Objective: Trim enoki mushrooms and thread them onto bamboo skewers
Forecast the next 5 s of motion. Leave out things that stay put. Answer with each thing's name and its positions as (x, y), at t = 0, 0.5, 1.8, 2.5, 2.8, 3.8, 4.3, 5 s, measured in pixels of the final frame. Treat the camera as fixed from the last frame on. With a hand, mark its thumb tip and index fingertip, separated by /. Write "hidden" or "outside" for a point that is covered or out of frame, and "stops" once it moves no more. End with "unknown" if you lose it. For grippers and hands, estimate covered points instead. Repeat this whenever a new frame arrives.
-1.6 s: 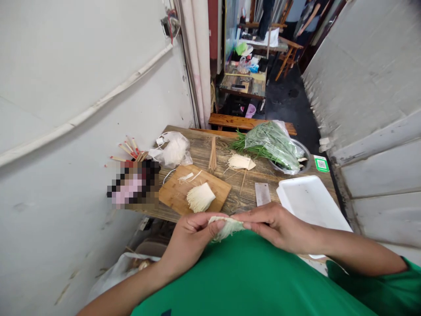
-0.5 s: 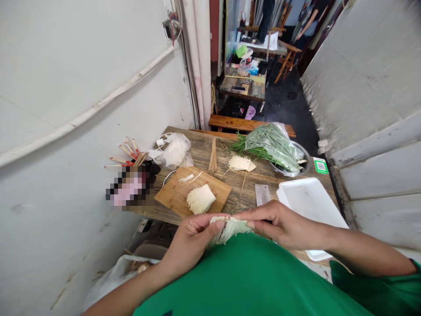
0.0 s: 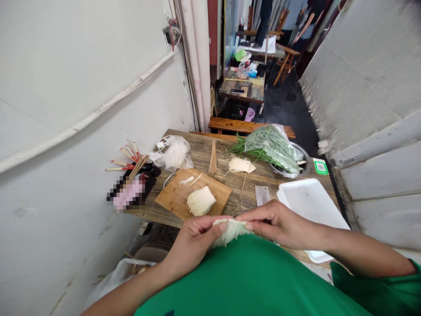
enoki mushrooms on a bamboo skewer: (230, 229) (232, 228) (233, 225) (229, 224) (234, 223) (232, 227) (230, 229) (221, 211)
left hand: (226, 227)/(233, 217) (232, 226)/(238, 217) (231, 222)/(239, 213) (225, 223)/(232, 211) (224, 233)/(236, 225) (224, 235)/(234, 225) (226, 230)/(234, 220) (223, 204)/(229, 197)
right hand: (247, 227)/(229, 221) (246, 226)/(236, 229) (247, 222)/(231, 219) (248, 225)/(230, 218) (256, 235)/(236, 222) (256, 233)/(233, 224) (252, 233)/(230, 224) (242, 215)/(234, 204)

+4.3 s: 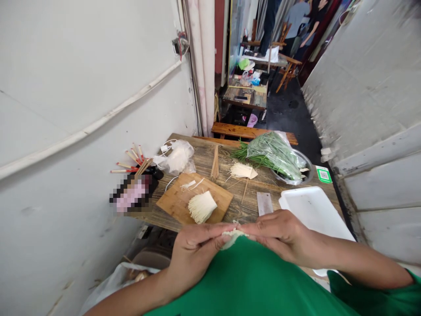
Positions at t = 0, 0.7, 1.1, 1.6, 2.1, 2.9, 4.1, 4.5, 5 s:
enoki mushrooms on a bamboo skewer: (234, 235) (229, 222) (242, 237) (244, 218) (239, 207) (233, 192) (235, 179) (219, 169) (219, 169)
left hand: (230, 237)/(238, 226) (228, 210)/(233, 203) (236, 218)/(240, 212) (218, 198)/(225, 193) (229, 190)/(232, 179) (225, 182)/(224, 177) (223, 175)/(220, 154) (216, 163)/(217, 164) (207, 168)/(210, 165)
right hand: (255, 241)/(234, 231) (246, 221)/(238, 210) (258, 221)/(244, 223) (263, 210)/(250, 213) (256, 202)/(246, 205) (244, 184)/(241, 190) (247, 175)/(242, 179) (225, 180)/(218, 175) (219, 204)/(215, 196)

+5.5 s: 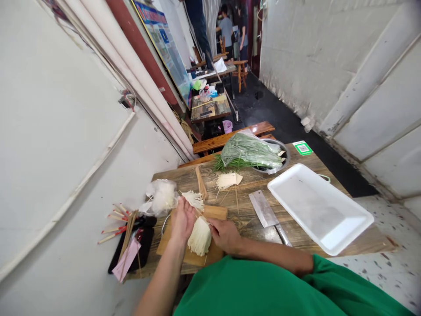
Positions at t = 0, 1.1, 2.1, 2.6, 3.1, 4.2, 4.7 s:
enoki mushrooms on a bamboo skewer: (193, 201) (204, 156) (226, 179) stops
steel cleaver: (264, 209) (264, 209) (264, 209) (264, 209) (266, 210) (219, 216) (217, 219)
left hand: (182, 199)/(188, 196) (186, 235)/(189, 228) (183, 253)/(185, 249) (195, 236)/(187, 229) (212, 225)/(199, 217) (206, 224)/(196, 217) (211, 227)/(200, 218)
right hand: (211, 227)/(206, 222) (234, 174)/(231, 174) (233, 196)/(235, 195) (262, 216)/(265, 210) (278, 230)/(279, 223) (227, 222)/(230, 223) (225, 223)/(227, 225)

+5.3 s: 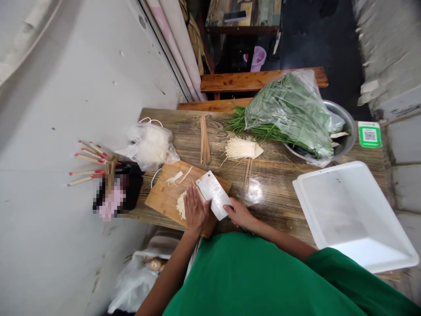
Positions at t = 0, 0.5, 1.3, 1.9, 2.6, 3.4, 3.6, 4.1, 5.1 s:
steel cleaver: (214, 194) (213, 195) (211, 194) (211, 196) (209, 196) (207, 194) (211, 198) (205, 197) (192, 205)
thick bunch of enoki mushrooms: (186, 205) (185, 205) (184, 205) (183, 205) (183, 206) (184, 206) (183, 207) (182, 207) (177, 211)
right hand: (225, 206)/(226, 209) (225, 208)/(227, 210) (223, 207)/(225, 208) (224, 209)/(225, 210) (222, 208)/(223, 209) (219, 206)/(221, 207) (220, 208)/(221, 208) (217, 209)/(218, 209) (213, 215)/(213, 212)

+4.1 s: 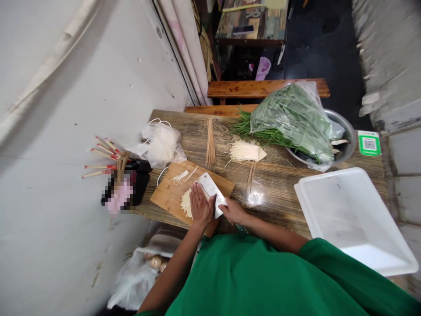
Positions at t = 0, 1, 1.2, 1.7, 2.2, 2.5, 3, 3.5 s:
steel cleaver: (212, 193) (206, 194) (205, 195) (207, 195) (199, 196) (189, 199) (200, 193) (204, 190)
left hand: (213, 197)/(199, 185) (208, 199)/(194, 187) (207, 199)/(193, 186) (206, 198)/(194, 185) (200, 200)/(189, 188) (191, 202)/(181, 190) (202, 198)/(186, 184) (210, 205)/(195, 185)
right hand: (221, 207)/(222, 208) (218, 211)/(217, 210) (216, 212)/(216, 211) (215, 211)/(214, 211) (212, 217)/(210, 213) (202, 228)/(200, 216) (210, 213)/(208, 209) (217, 205)/(214, 202)

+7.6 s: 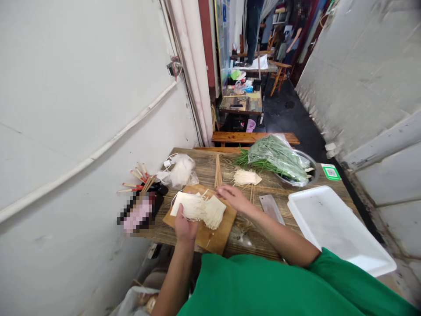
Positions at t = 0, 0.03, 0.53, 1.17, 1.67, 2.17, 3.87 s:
flat slice of enoki mushrooms: (187, 205) (188, 205) (198, 199) (195, 199) (189, 197) (203, 200) hidden
left hand: (182, 204)/(189, 193) (183, 204)/(189, 192) (189, 194)/(197, 183) (184, 195)/(194, 183) (176, 194)/(185, 182) (197, 194)/(208, 183) unknown

